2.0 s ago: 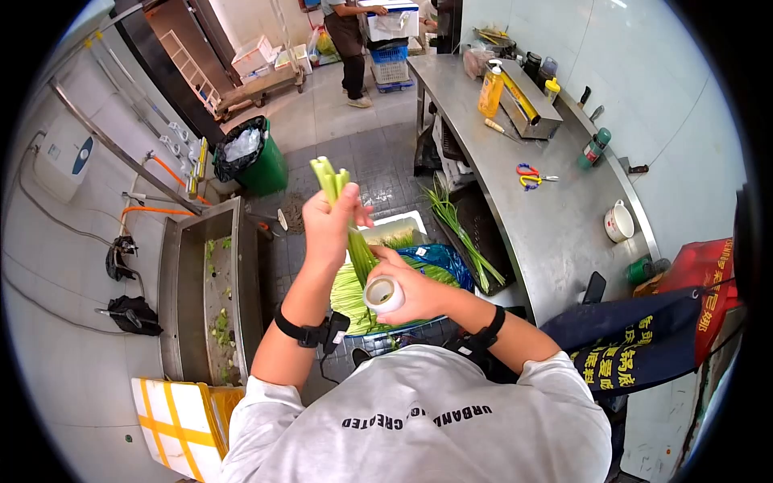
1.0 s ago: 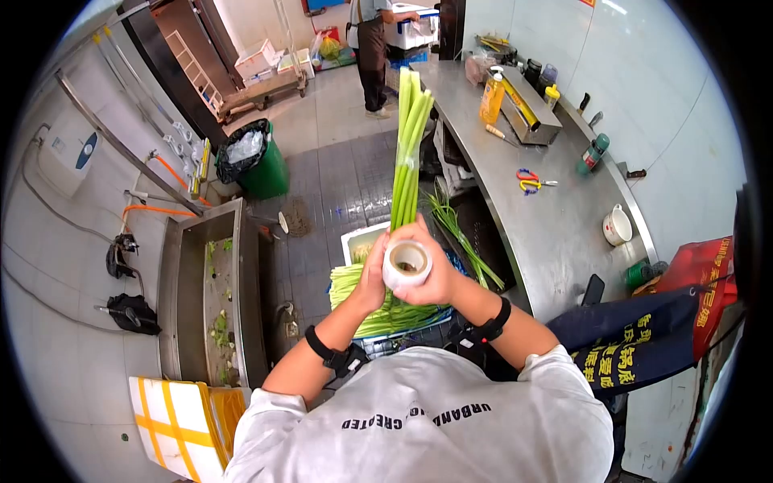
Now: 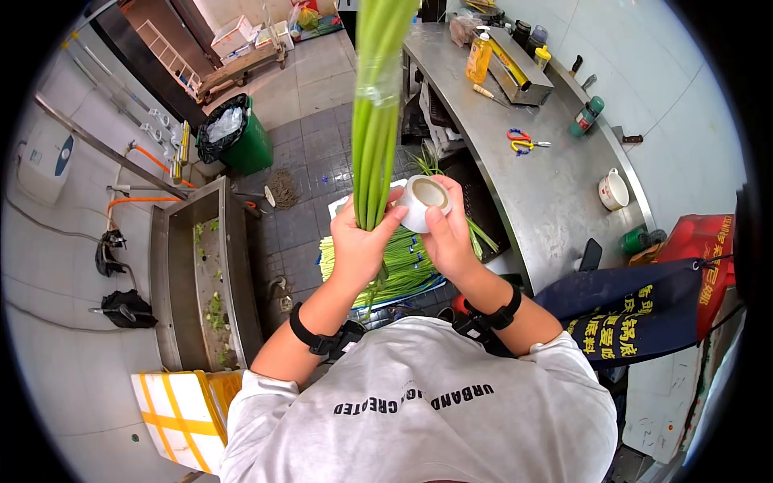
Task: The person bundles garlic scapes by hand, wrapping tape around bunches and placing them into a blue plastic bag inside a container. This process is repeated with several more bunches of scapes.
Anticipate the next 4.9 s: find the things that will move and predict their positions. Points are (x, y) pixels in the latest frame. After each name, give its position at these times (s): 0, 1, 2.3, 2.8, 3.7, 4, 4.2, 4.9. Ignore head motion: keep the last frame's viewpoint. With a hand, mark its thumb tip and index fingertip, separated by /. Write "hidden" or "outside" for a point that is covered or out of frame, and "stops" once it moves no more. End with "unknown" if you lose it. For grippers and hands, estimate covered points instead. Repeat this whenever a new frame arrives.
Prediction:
taped bunch of garlic scapes: (372, 175) (358, 170) (372, 167) (368, 174) (478, 214) (512, 243) (501, 263) (485, 260)
roll of clear tape: (424, 202) (423, 201) (414, 240) (388, 271) (434, 274) (469, 280) stops
left hand: (403, 208)/(396, 189) (394, 198)/(393, 190) (381, 196)/(378, 206) (389, 181)/(379, 199) (482, 226)/(480, 219) (518, 250)/(517, 248) (503, 243)/(497, 272) (467, 250)/(464, 258)
right hand: (430, 207)/(427, 177) (415, 214)/(425, 174) (398, 235)/(398, 226) (378, 280)/(376, 275) (425, 262)/(425, 260) (466, 267)/(462, 269) (477, 270)/(470, 271) (472, 271)/(470, 271)

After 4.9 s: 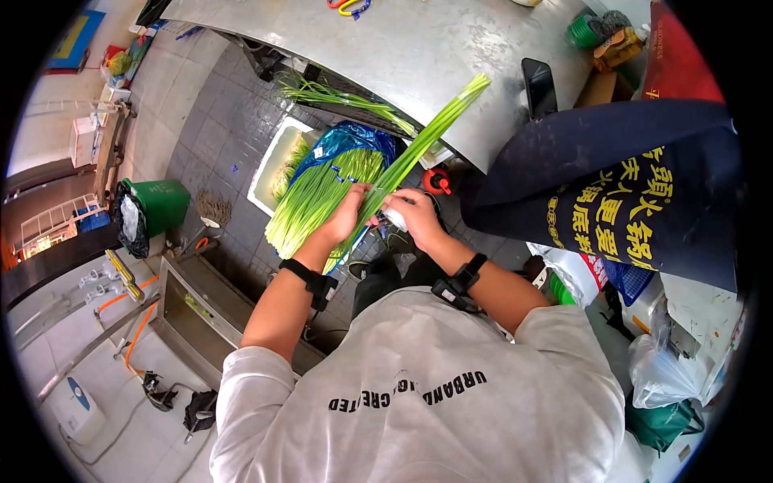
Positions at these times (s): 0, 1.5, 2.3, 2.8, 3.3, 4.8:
left hand: (363, 184)/(374, 183) (365, 187)/(370, 192) (377, 202)/(376, 202) (390, 209)/(367, 204) (388, 209)/(374, 210) (370, 203)/(364, 196)
right hand: (387, 198)/(387, 198) (379, 202)/(386, 207) (389, 205)/(373, 207) (378, 202)/(379, 206) (382, 204)/(381, 212) (380, 204)/(377, 202)

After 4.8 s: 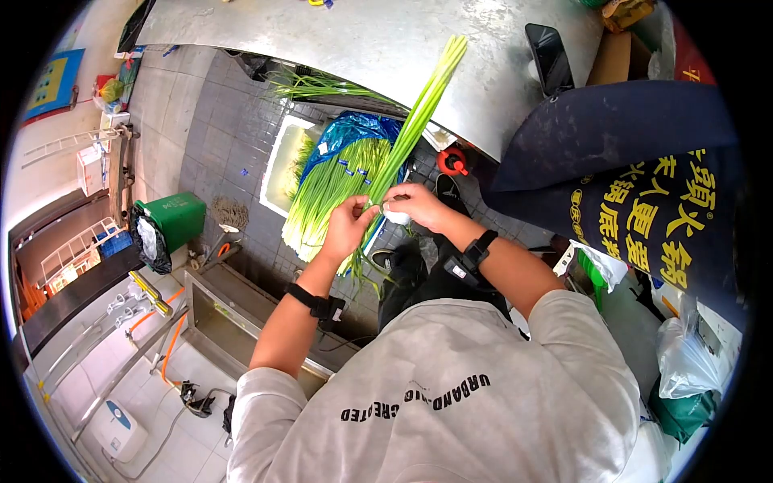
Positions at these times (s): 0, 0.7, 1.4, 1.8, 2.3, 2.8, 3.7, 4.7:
taped bunch of garlic scapes: (393, 164) (384, 163) (382, 167) (375, 164) (384, 164) (400, 163) (394, 156) (377, 152)
left hand: (376, 207)/(369, 198) (386, 205)/(373, 188) (385, 194)/(369, 183) (367, 190)/(369, 195) (384, 186)/(373, 181) (393, 180)/(375, 176) (384, 174)/(376, 170) (376, 177)/(360, 177)

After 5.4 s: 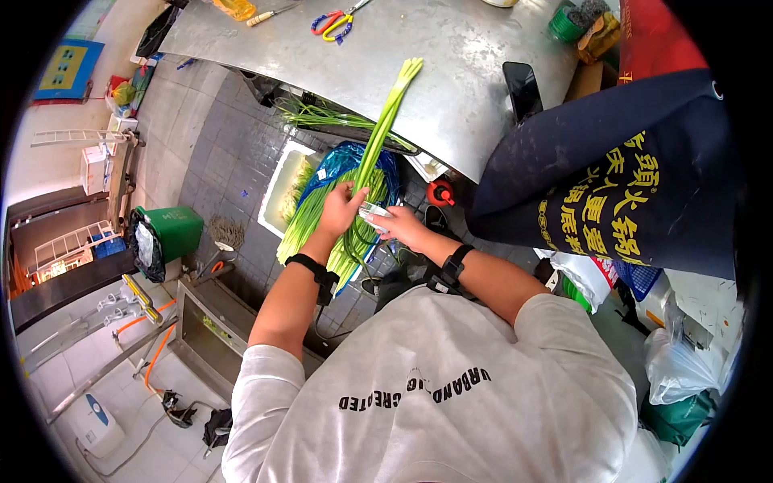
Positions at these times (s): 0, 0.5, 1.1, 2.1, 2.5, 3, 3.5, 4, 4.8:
taped bunch of garlic scapes: (366, 168) (361, 168) (357, 170) (307, 201) (323, 272) (306, 215) (310, 115) (346, 137) (346, 137)
roll of clear tape: (374, 217) (375, 220) (373, 226) (452, 119) (449, 124) (449, 124) (449, 124) hidden hidden
left hand: (367, 187)/(358, 188) (372, 184)/(348, 183) (365, 176)/(348, 198) (306, 225)/(291, 237) (315, 279)/(306, 277) (335, 231)/(323, 216) (406, 314)/(400, 307) (394, 312)/(394, 308) (395, 316)/(396, 313)
right hand: (369, 213)/(371, 220) (368, 212)/(370, 219) (363, 214)/(362, 220) (440, 127)/(446, 115) (344, 272)/(322, 232) (343, 209)/(340, 201) (343, 121)/(341, 111) (345, 211)/(340, 206) (358, 224)/(353, 220)

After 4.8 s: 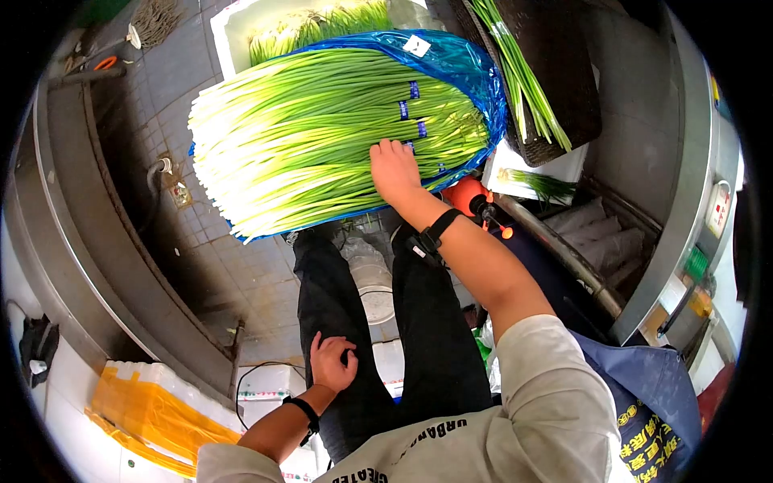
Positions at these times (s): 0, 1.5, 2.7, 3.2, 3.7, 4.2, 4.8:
loose bunch of garlic scapes: hidden (337, 318) (318, 381) (320, 379) (319, 375) (320, 370) (307, 363)
left hand: (351, 351)/(353, 346) (248, 286)/(258, 309) (232, 341)/(244, 364) (238, 340)/(248, 363) (243, 338)/(252, 360) (247, 334)/(255, 357) (250, 327)/(260, 351)
right hand: (382, 164)/(379, 150) (380, 324)/(382, 305) (360, 214)/(354, 198) (369, 212)/(368, 198) (392, 209)/(389, 201) (385, 220)/(387, 207) (382, 223)/(394, 202)

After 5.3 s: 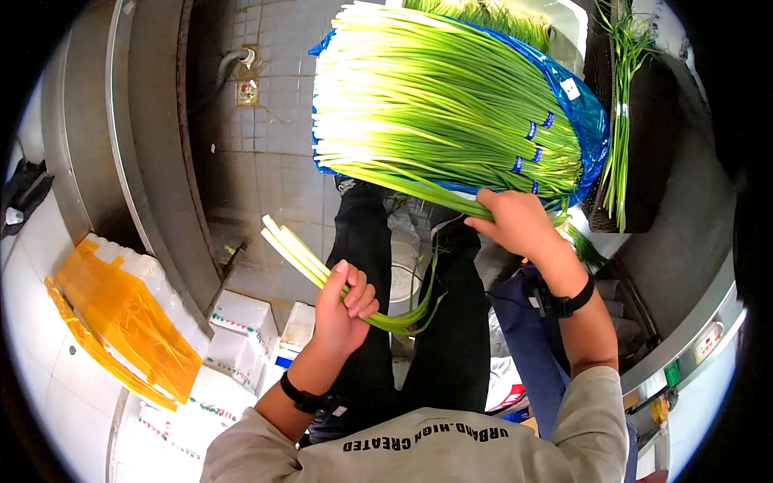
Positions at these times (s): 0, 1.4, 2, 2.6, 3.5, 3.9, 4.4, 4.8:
loose bunch of garlic scapes: (368, 314) outside hidden hidden hidden hidden hidden hidden
right hand: (471, 220)/(487, 207) outside unknown

